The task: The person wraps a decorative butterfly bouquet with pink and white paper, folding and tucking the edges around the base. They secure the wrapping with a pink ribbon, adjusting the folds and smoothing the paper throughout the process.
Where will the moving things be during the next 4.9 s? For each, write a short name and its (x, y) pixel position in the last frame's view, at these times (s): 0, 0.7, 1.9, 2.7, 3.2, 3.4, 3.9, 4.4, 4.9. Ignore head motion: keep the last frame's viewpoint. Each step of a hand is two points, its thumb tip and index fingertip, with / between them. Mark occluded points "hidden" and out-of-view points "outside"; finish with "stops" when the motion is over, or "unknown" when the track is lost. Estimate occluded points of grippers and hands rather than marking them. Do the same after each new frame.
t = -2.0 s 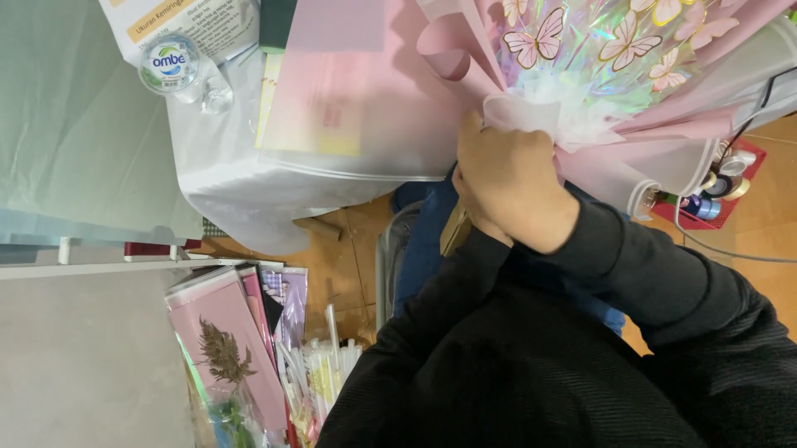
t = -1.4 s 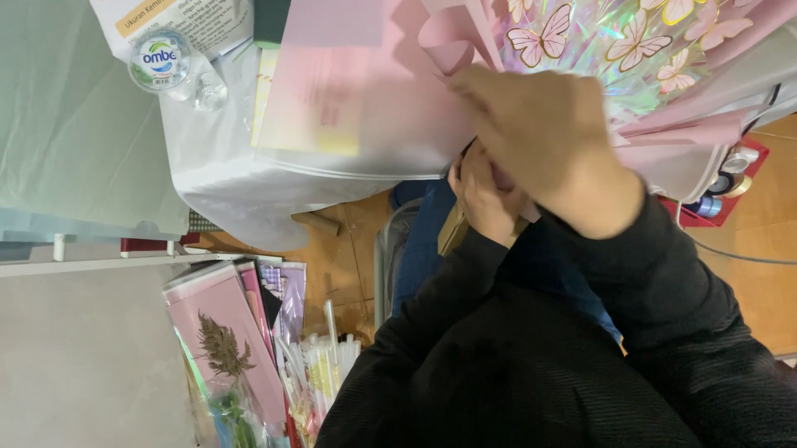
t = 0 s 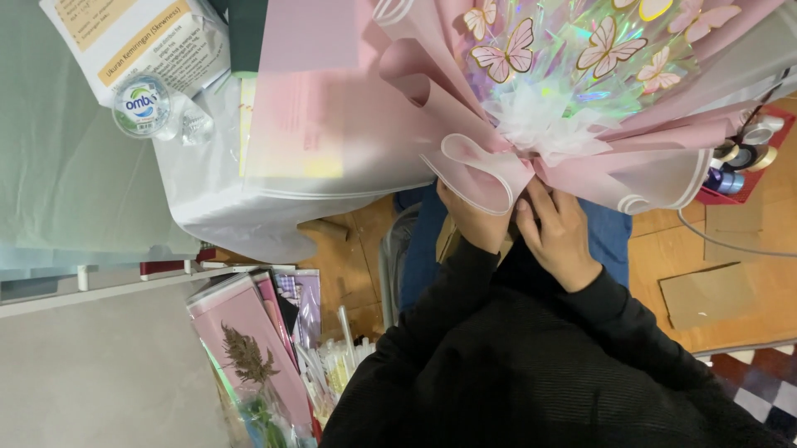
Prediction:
pink wrapped butterfly bouquet: (550, 109) (552, 109) (542, 51) (541, 35) (550, 28) (548, 25) (543, 37) (542, 36) (547, 31)
left hand: (502, 166)/(470, 154) (478, 166)/(471, 148) (472, 128)/(468, 113) (442, 102)/(452, 105) (465, 103)/(475, 112) (452, 92)/(461, 108) (465, 103)/(466, 108) (461, 105)/(463, 108) (510, 129)/(484, 99)
right hand: (519, 198)/(521, 168) (514, 182)/(520, 166) (533, 138)/(528, 121) (527, 142)/(524, 126) (527, 144)/(527, 128) (524, 145)/(524, 126) (525, 140)/(521, 122) (530, 138)/(525, 127) (526, 135)/(517, 117)

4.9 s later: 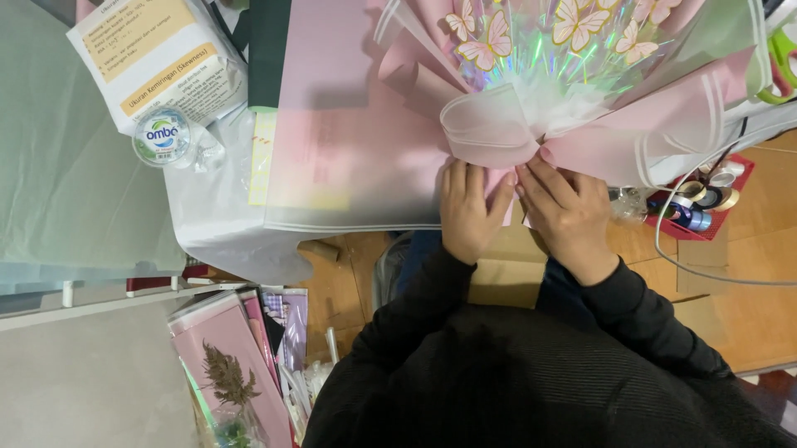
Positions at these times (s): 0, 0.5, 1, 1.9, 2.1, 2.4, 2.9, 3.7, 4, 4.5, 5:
left hand: (508, 174)/(485, 146) (483, 160)/(476, 159) (490, 161)/(481, 153) (475, 149)/(467, 137) (472, 141)/(471, 139) (457, 136)/(469, 140) (478, 140)/(478, 130) (476, 146)/(466, 129) (478, 151)/(471, 129) (477, 158)/(478, 139) (471, 145)/(464, 132)
right hand: (523, 181)/(516, 165) (521, 177)/(518, 163) (531, 172)/(519, 156) (552, 172)/(533, 152) (548, 168)/(531, 154) (536, 167)/(523, 154) (541, 163)/(527, 157) stops

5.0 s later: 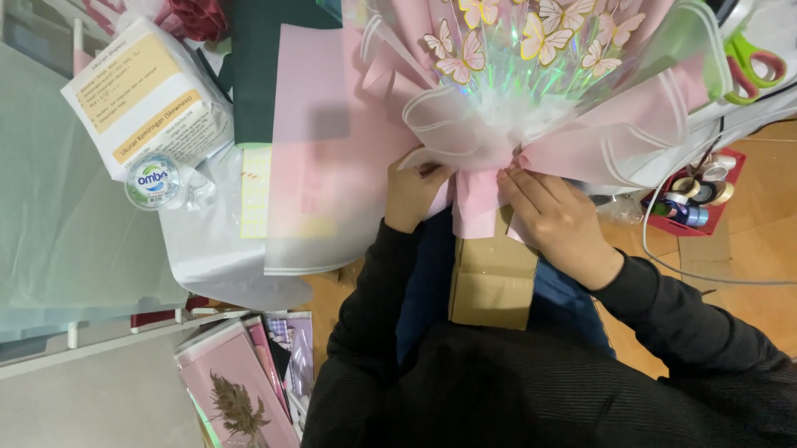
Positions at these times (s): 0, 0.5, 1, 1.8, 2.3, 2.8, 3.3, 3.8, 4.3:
pink wrapped butterfly bouquet: (513, 106) (516, 108) (520, 101) (524, 106) (544, 130) (549, 147) (550, 154) (561, 153) (553, 152)
left hand: (453, 165)/(445, 153) (450, 161)/(430, 140) (457, 164)/(443, 162) (487, 187)/(464, 162) (500, 198)/(469, 173) (507, 206)/(467, 184) (510, 207)/(475, 188) stops
right hand: (520, 186)/(502, 177) (518, 182)/(501, 175) (517, 182)/(499, 171) (513, 196)/(497, 173) (513, 224)/(500, 198) (525, 232)/(522, 210) (561, 329)/(548, 305) (459, 193)/(479, 175) (486, 168)/(497, 174)

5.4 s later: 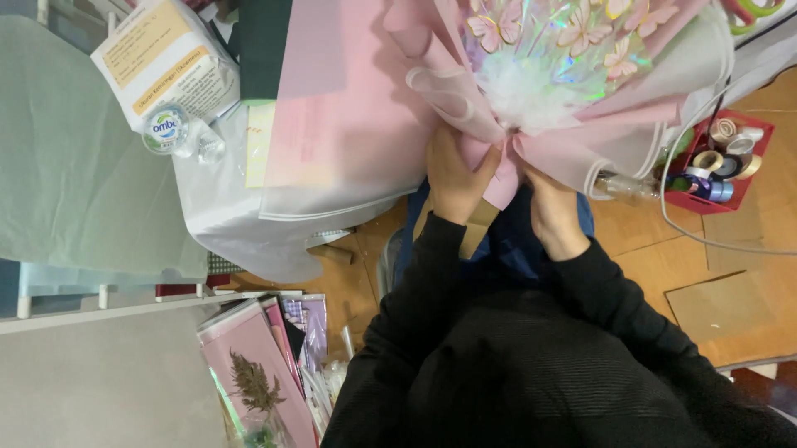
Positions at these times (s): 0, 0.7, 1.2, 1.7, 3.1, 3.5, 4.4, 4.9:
pink wrapped butterfly bouquet: (538, 77) (462, 137) (476, 130) (464, 118) (461, 130) (462, 126) stops
left hand: (498, 141)/(458, 115) (463, 202)/(414, 185) (465, 196)/(434, 186) (460, 181)/(429, 178) (427, 188)/(404, 173) (428, 178)/(426, 181) (428, 171)/(414, 166) (425, 175)/(423, 171)
right hand: (514, 145)/(536, 124) (455, 218)/(487, 167) (471, 197)/(504, 155) (472, 181)/(504, 144) (479, 198)/(460, 177) (477, 200)/(460, 176) (448, 184)/(463, 179) (450, 187)/(461, 174)

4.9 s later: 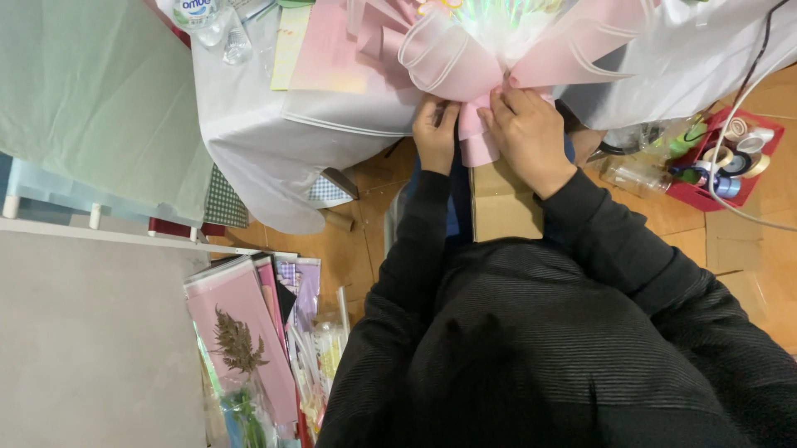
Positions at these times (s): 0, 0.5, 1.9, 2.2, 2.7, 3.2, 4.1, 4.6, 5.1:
pink wrapped butterfly bouquet: (508, 37) (505, 37) (500, 47) (500, 48) (501, 48) (500, 50) stops
right hand: (484, 105)/(497, 91) (469, 107)/(488, 109) (478, 95)/(499, 107) (479, 95)/(501, 113) stops

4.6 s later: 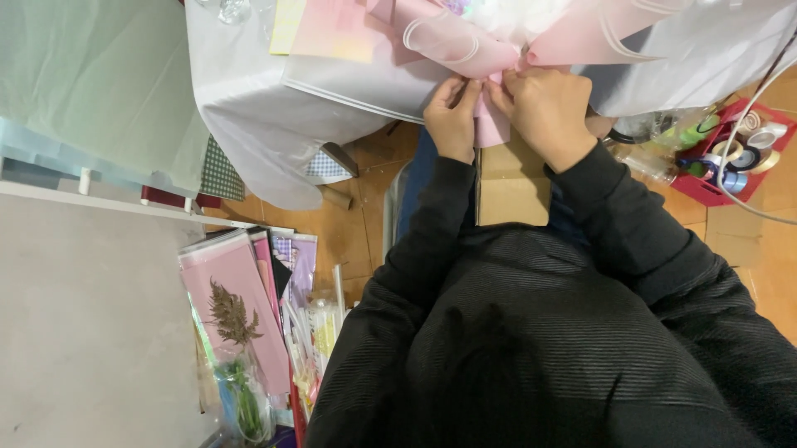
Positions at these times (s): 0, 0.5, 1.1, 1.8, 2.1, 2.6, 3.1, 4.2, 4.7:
pink wrapped butterfly bouquet: (523, 27) (525, 28) (523, 30) (524, 25) (524, 20) outside outside (563, 7) (560, 9)
left hand: (477, 80)/(474, 78) (475, 80)/(476, 77) (478, 78)/(474, 81) (482, 82)/(479, 85) (480, 83)/(476, 80) (498, 104)/(508, 71) (541, 96)/(522, 62) (523, 88)/(509, 56) (515, 85)/(500, 61)
right hand: (495, 76)/(517, 90) (495, 77)/(519, 94) (494, 78)/(518, 90) (500, 70)/(516, 88) (503, 75)/(515, 79) (514, 95)/(513, 77) (558, 93)/(579, 76) (470, 99)/(468, 99) (430, 43)/(431, 65)

